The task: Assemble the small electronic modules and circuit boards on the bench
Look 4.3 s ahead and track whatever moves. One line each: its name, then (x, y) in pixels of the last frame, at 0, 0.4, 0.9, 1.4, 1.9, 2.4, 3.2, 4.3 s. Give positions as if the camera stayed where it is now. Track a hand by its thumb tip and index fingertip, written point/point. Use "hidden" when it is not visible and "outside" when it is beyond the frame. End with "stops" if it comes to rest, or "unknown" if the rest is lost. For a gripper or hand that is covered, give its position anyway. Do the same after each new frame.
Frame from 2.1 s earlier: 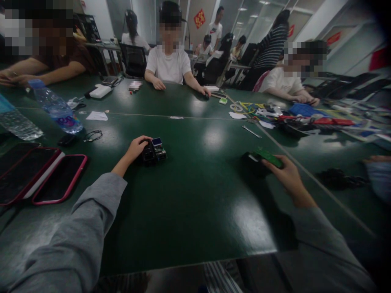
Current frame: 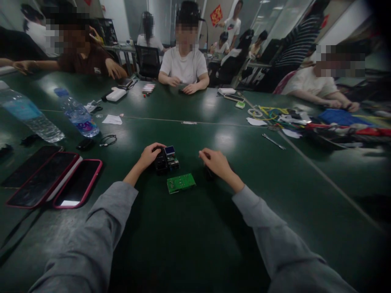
green circuit board: (181, 183) (181, 183) (181, 183) (180, 183) (203, 151) (200, 160) (203, 154) (191, 148)
black plastic case tray: (210, 173) (220, 169) (205, 164) (201, 167) (201, 167) (198, 168) (203, 160) (191, 154)
right hand: (201, 153)/(202, 157) (224, 174)/(222, 160) (213, 164)/(213, 158) (184, 195)/(182, 171) (202, 160)/(208, 148) (200, 167)/(204, 154) (209, 161)/(216, 153) (199, 170)/(199, 154)

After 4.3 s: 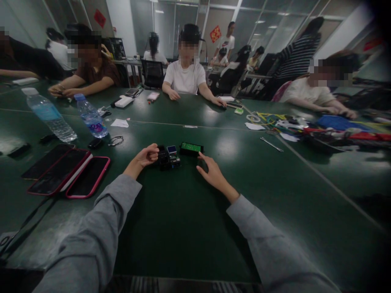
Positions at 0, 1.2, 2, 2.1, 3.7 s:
circuit module with small blue screen: (173, 155) (173, 155) (173, 155) (172, 153) (333, 209)
left hand: (158, 152)/(149, 150) (148, 137)/(148, 141) (151, 138)/(151, 140) (151, 138)/(151, 141) (153, 140)/(154, 142)
right hand: (199, 167)/(199, 153) (190, 155)/(185, 148) (177, 164)/(175, 154) (171, 174)/(168, 160) (285, 189)/(291, 172)

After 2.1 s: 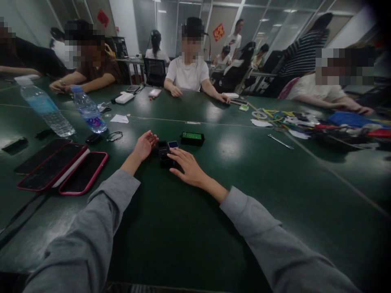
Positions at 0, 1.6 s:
circuit module with small blue screen: (173, 148) (365, 211)
right hand: (171, 170)/(168, 155) (302, 187)/(309, 168)

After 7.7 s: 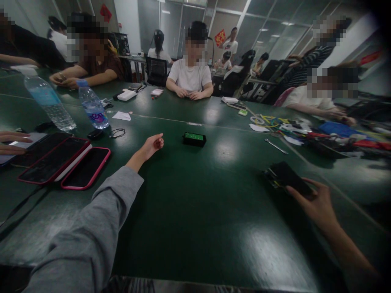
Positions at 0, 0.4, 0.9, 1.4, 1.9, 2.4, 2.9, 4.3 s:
circuit module with small blue screen: (273, 180) (186, 170) (170, 171) hidden hidden hidden hidden hidden
black case cover with screen window: (291, 179) (197, 165) (180, 165) (174, 170) stops
left hand: (163, 134)/(159, 141) (163, 135)/(159, 141) (164, 134)/(159, 141) (164, 134)/(159, 141) (164, 134)/(159, 141) (164, 135)/(160, 141) (167, 136)/(162, 142) (172, 141)/(167, 148)
right hand: (281, 186)/(294, 176) (200, 175)/(204, 160) (184, 176)/(186, 159) (180, 182)/(177, 165) stops

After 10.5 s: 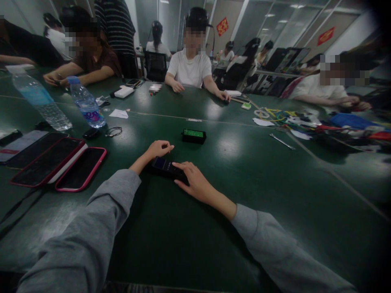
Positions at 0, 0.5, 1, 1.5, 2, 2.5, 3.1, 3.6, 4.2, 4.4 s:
black case cover with screen window: (170, 168) (171, 168) (170, 168) (170, 169) (170, 169) (174, 165) (186, 157) (197, 144) (194, 149) (193, 149)
right hand: (178, 181)/(174, 163) (178, 182)/(174, 164) (178, 182)/(174, 163) (177, 182)/(174, 164) (178, 181)/(174, 164) (182, 178)/(178, 161) (187, 168)/(191, 153) (201, 158)/(205, 142) (201, 158)/(199, 148) (202, 158)/(198, 152)

